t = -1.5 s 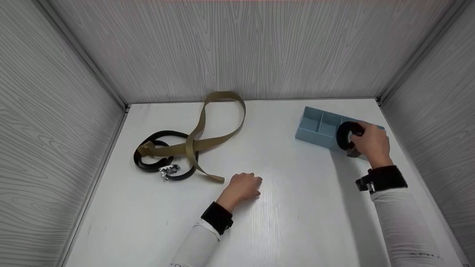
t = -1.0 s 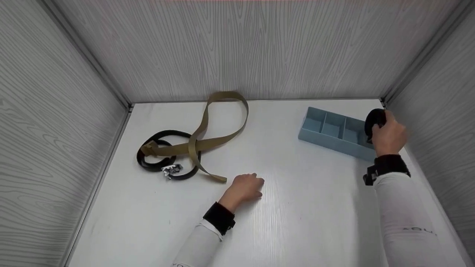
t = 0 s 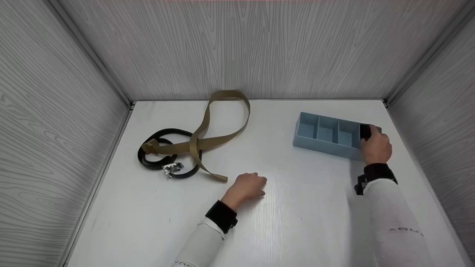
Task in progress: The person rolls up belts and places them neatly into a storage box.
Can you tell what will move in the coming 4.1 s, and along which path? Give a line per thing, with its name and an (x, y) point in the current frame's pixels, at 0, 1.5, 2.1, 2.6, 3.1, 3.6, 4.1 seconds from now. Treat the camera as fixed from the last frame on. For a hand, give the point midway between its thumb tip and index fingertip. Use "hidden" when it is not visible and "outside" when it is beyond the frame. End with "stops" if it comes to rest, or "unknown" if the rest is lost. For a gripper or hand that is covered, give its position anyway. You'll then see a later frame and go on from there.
tan canvas belt: (213, 136) (213, 136) (213, 136) (213, 136) (213, 136) (214, 136) (227, 135)
left hand: (259, 186) (258, 187) (249, 178) (225, 175) (228, 177) (221, 174) (271, 196)
right hand: (364, 128) (355, 131) (317, 148) (297, 179) (284, 185) (283, 185) (268, 175)

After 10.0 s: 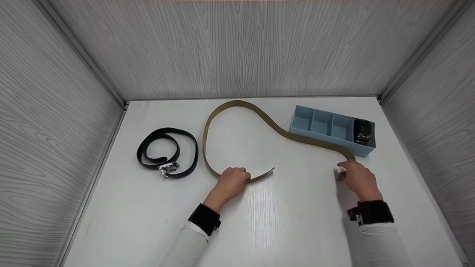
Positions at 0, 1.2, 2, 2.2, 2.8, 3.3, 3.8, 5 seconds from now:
right hand: (337, 168) (270, 180) (266, 183) (265, 183) (263, 176) (261, 172) (257, 173) (255, 174)

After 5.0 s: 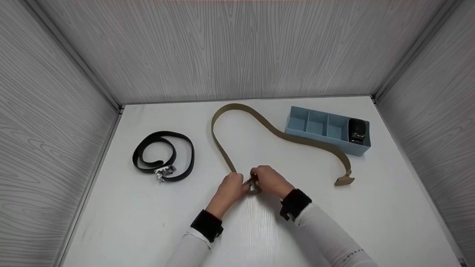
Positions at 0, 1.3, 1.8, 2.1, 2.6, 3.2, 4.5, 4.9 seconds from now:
left hand: (242, 182) (232, 166) (240, 176) (237, 174) (237, 172) (238, 171) (236, 176) (237, 175)

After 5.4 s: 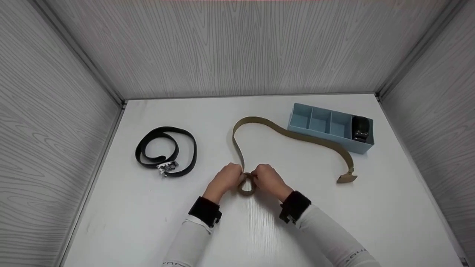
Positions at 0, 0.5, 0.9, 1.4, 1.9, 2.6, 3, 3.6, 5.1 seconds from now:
tan canvas belt: (268, 147) (268, 149) (269, 149) (271, 148) (271, 150) (270, 152) (269, 154) (270, 158) (268, 163)
right hand: (249, 175) (247, 173) (246, 170) (253, 173) (252, 166) (250, 172) stops

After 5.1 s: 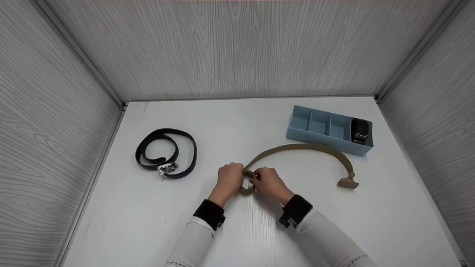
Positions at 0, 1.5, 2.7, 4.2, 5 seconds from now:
tan canvas belt: (267, 165) (265, 168) (264, 168) (265, 174) (264, 176)
right hand: (248, 175) (250, 175) (262, 160) (256, 174) (256, 178)

